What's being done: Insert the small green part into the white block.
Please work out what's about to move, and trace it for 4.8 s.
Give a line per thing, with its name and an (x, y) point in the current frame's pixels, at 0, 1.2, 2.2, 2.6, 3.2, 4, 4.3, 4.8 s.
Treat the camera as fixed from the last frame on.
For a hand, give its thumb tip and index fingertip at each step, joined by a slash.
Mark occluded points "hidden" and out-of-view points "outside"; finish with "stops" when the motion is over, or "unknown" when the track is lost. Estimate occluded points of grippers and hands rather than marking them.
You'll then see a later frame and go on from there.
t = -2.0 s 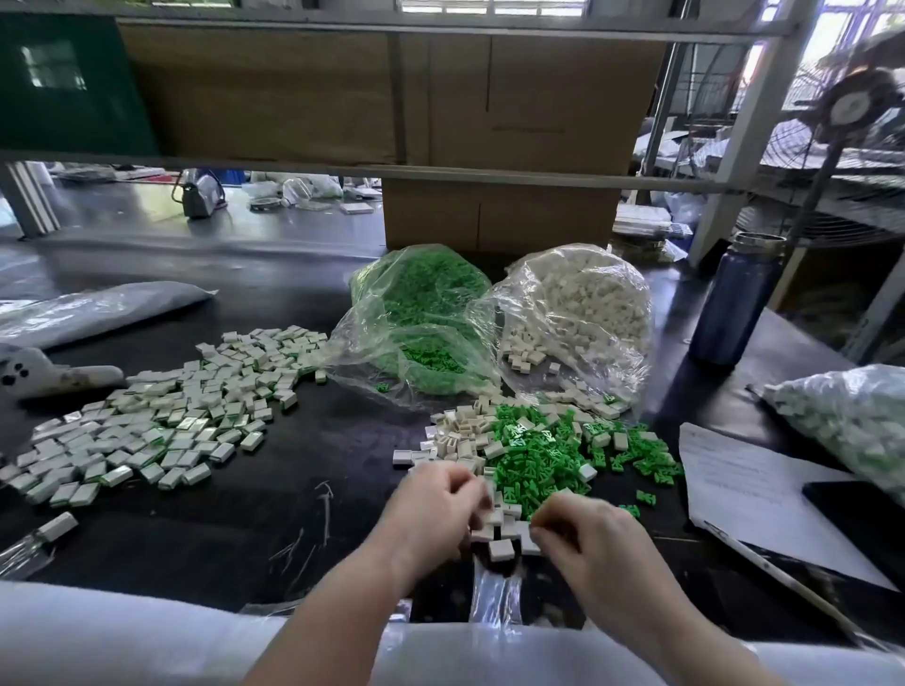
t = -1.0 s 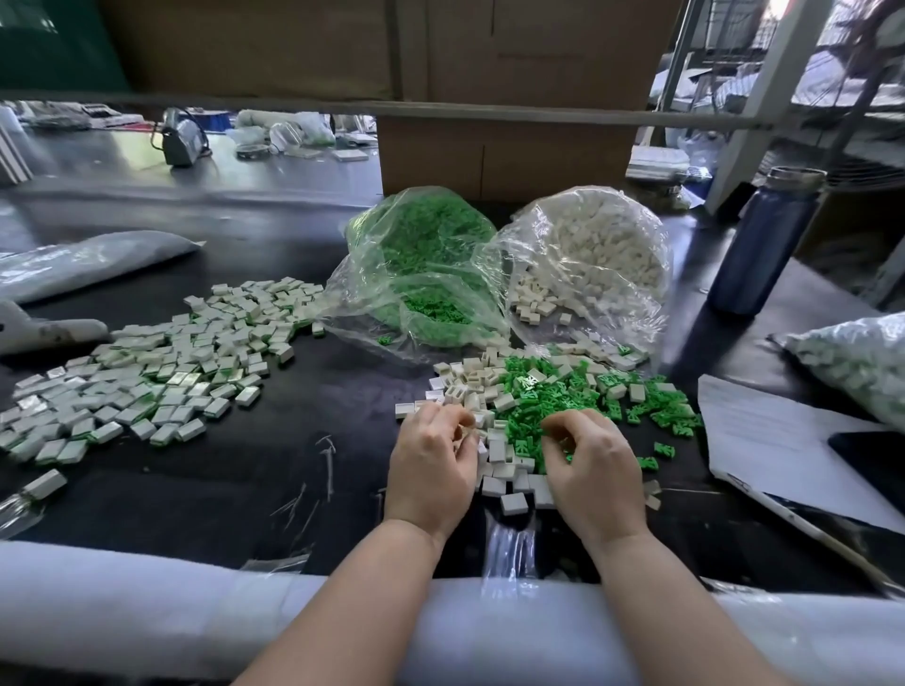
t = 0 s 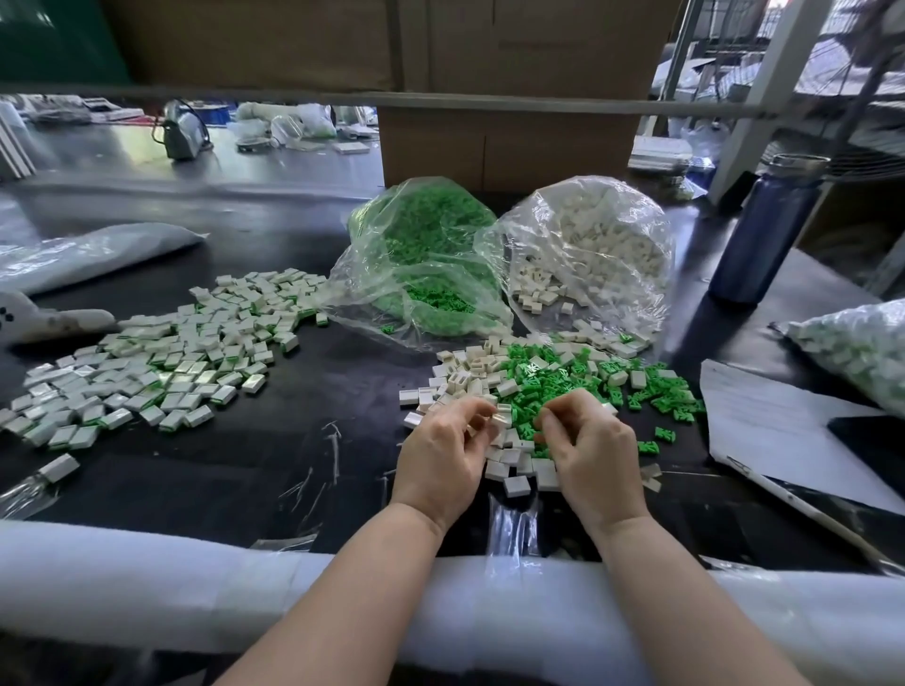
small white block: (498, 419) (511, 442) (508, 429) (511, 439) (513, 446) (508, 426) (510, 430) (512, 437)
left hand: (497, 420)/(496, 406) (511, 442)/(519, 434) (503, 429)/(512, 414) (505, 434)/(514, 420) (508, 439)/(518, 431) (507, 422)/(510, 412) (509, 427)/(510, 418) (508, 434)/(512, 425)
right hand: (540, 410)/(541, 416) (547, 409)/(541, 401) (515, 430)/(508, 427) (512, 440)/(524, 425) (513, 449)/(525, 442) (520, 425)/(517, 425) (518, 426)/(521, 432) (515, 434)/(519, 443)

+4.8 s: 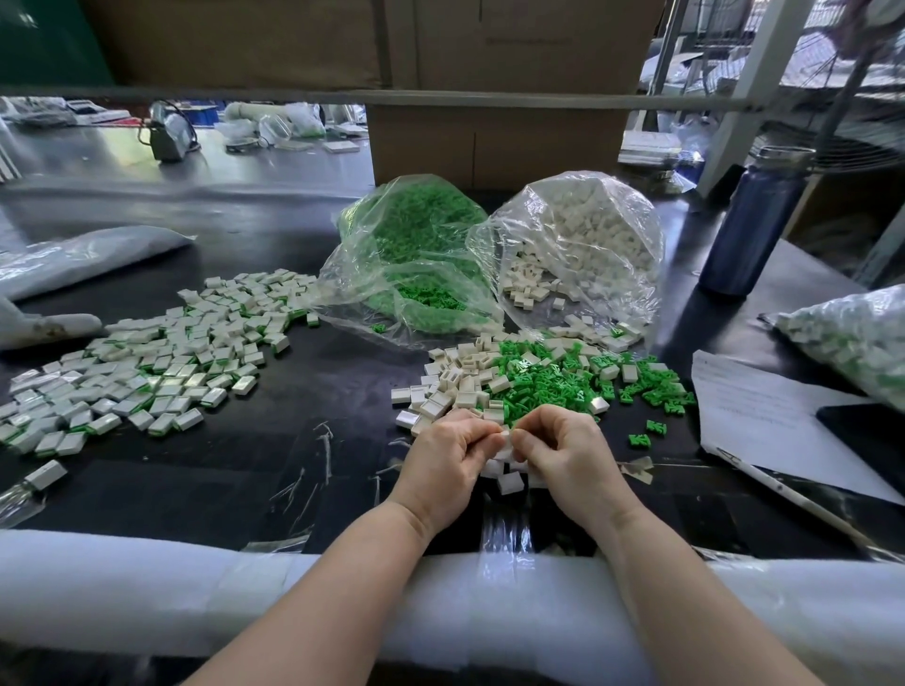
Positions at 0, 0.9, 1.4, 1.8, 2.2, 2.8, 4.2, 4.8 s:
left hand: (500, 430)/(504, 421) (498, 433)/(507, 428) (510, 434)/(519, 417) (514, 438)/(521, 423) (516, 442)/(525, 427) (519, 444)/(526, 433) (509, 428)/(506, 417) (373, 410)/(379, 379)
right hand: (507, 430)/(510, 439) (500, 434)/(497, 434) (498, 419)/(482, 408) (494, 425)/(488, 423) (495, 426)/(483, 425) (497, 425)/(488, 434) (506, 420)/(510, 426) (552, 409)/(549, 411)

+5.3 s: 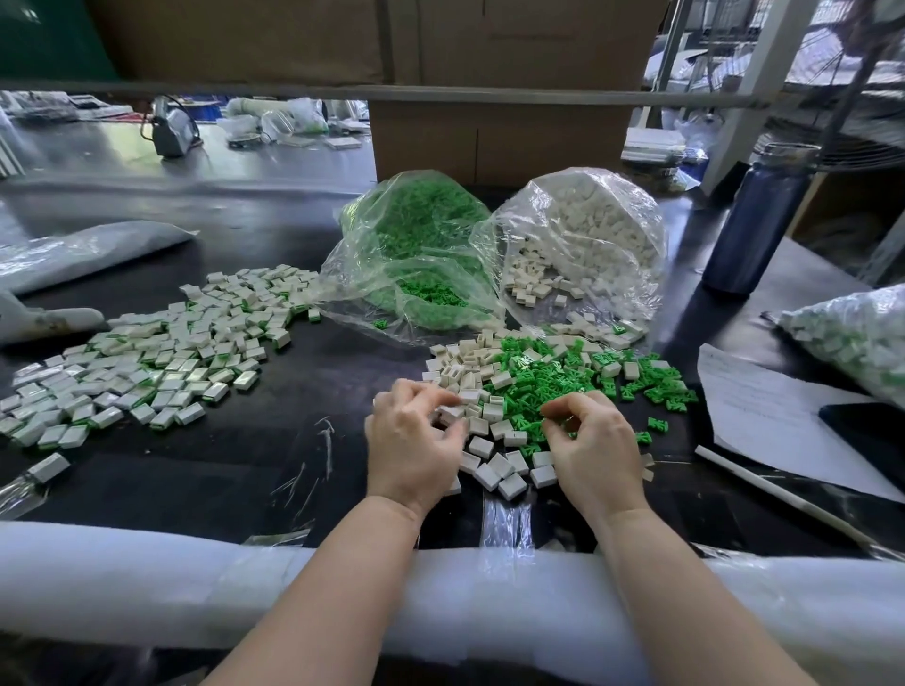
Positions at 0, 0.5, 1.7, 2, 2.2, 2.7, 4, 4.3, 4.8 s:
small white block: hidden hidden (493, 420) (491, 418) (490, 422) (487, 415) (502, 434) (502, 442) (502, 447)
small green part: hidden hidden hidden hidden hidden (510, 415) (508, 427) (506, 439) (508, 443)
left hand: (464, 413)/(460, 397) (512, 451)/(515, 437) (487, 420)/(497, 412) (486, 415)/(496, 412) (482, 414)/(500, 408) (481, 412)/(491, 402) (500, 433)/(513, 427) (500, 437)/(512, 432) (501, 442)/(514, 438)
right hand: (543, 417)/(536, 409) (523, 417)/(514, 408) (519, 410)/(505, 399) (517, 412)/(507, 398) (518, 411)/(503, 400) (511, 420)/(507, 412) (504, 437)/(506, 425) (503, 443)/(504, 433) (502, 449)/(505, 438)

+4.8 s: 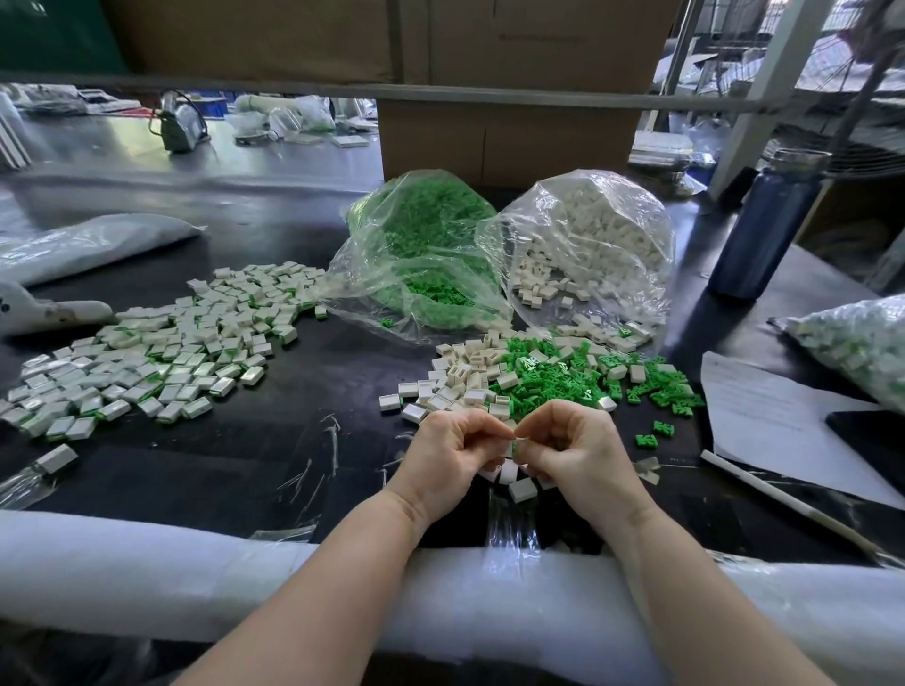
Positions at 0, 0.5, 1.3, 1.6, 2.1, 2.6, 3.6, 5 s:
small white block: (509, 447) (509, 432) (508, 443) (510, 433) (509, 426) (509, 428) (507, 430) (508, 437)
small green part: (515, 443) (516, 424) hidden hidden (519, 425) (516, 427) (513, 416) (513, 441)
left hand: (507, 443)/(521, 439) (506, 428)/(519, 424) (507, 444)/(520, 442) (515, 437)/(522, 424) (506, 423)/(513, 423) (509, 425)/(516, 424) (503, 419)/(511, 414) (513, 441)/(516, 443)
right hand: (509, 449)/(512, 438) (508, 433)/(518, 421) (507, 442)/(515, 458) (511, 424)/(513, 435) (518, 420)/(518, 423) (514, 420)/(516, 430) (519, 426)/(501, 401) (511, 433)/(515, 443)

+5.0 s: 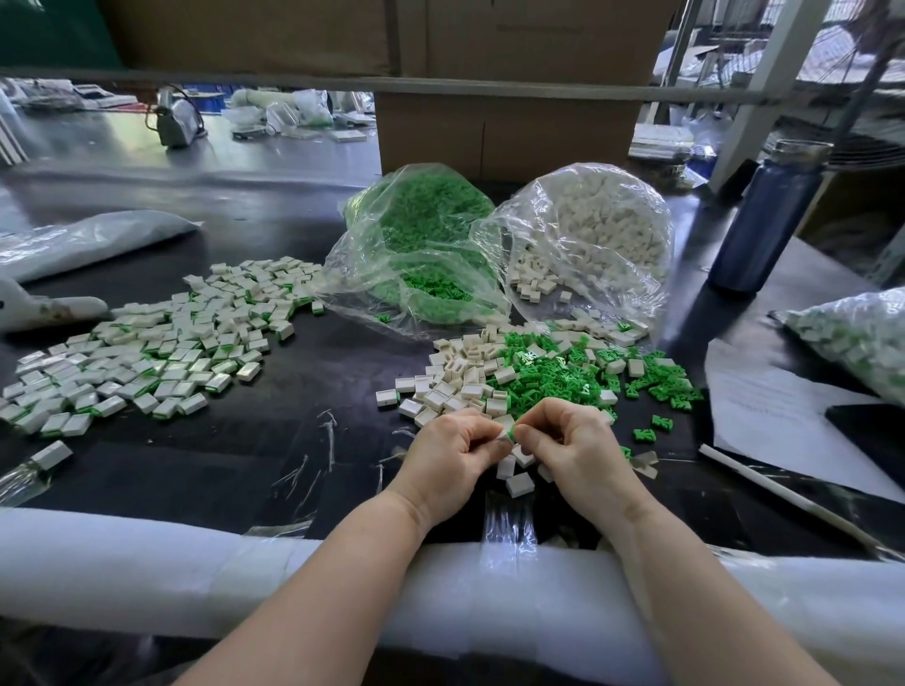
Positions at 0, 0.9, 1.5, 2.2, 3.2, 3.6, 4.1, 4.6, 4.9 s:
small green part: (511, 436) (517, 418) (513, 427) hidden (512, 433) (511, 427) (513, 414) (508, 415) (505, 415)
left hand: (510, 436)/(513, 438) (518, 430)/(512, 413) (510, 427)/(514, 425) (525, 438)/(518, 409) (510, 435)/(516, 430) (512, 431)/(517, 425) (506, 415)/(507, 414) (512, 431)/(518, 427) (517, 421)/(525, 414)
right hand: (509, 428)/(512, 438) (515, 413)/(516, 415) (510, 421)/(511, 430) (519, 412)/(522, 412) (508, 426)/(513, 434) (509, 422)/(511, 432) (515, 413)/(513, 410) (508, 426)/(511, 436) (510, 413)/(516, 419)

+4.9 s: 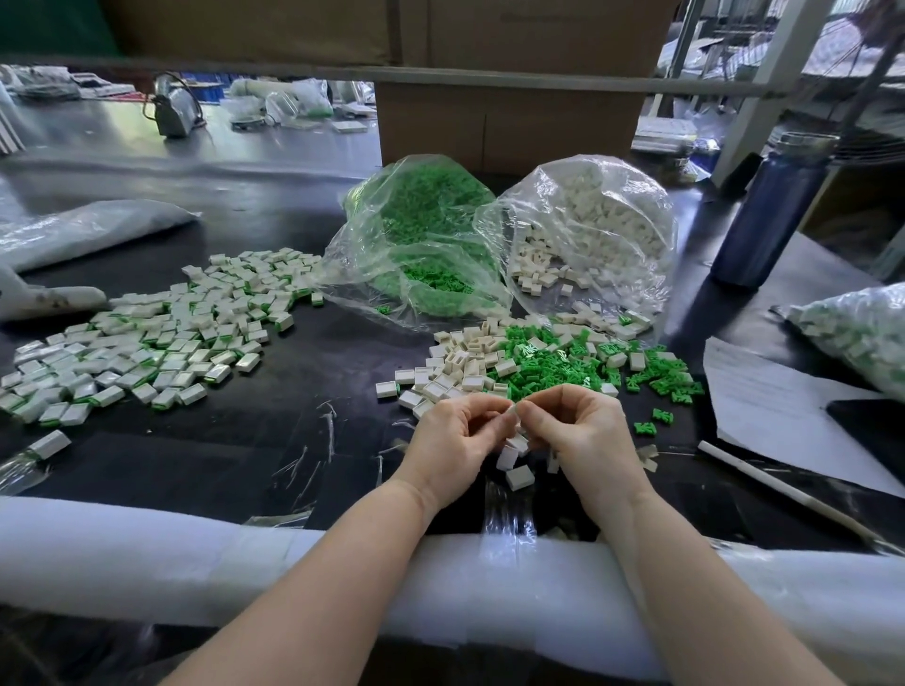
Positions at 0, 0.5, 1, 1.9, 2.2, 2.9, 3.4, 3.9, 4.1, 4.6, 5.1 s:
left hand: (518, 414)/(526, 407) (503, 412)/(508, 407) (512, 421)/(523, 410) (529, 433)/(529, 427) (528, 435)/(526, 428) (530, 435)/(528, 429) (531, 437)/(530, 431) (527, 433)/(523, 429) (528, 435)/(526, 431) (530, 437)/(529, 432) (515, 415)/(515, 409)
right hand: (510, 405)/(516, 411) (538, 384)/(548, 428) (503, 399)/(493, 398) (503, 417)/(490, 422) (503, 418)/(491, 423) (504, 420)/(494, 427) (504, 420)/(492, 426) (505, 417)/(488, 423) (506, 421)/(491, 428) (504, 422)/(494, 430) (518, 394)/(511, 394)

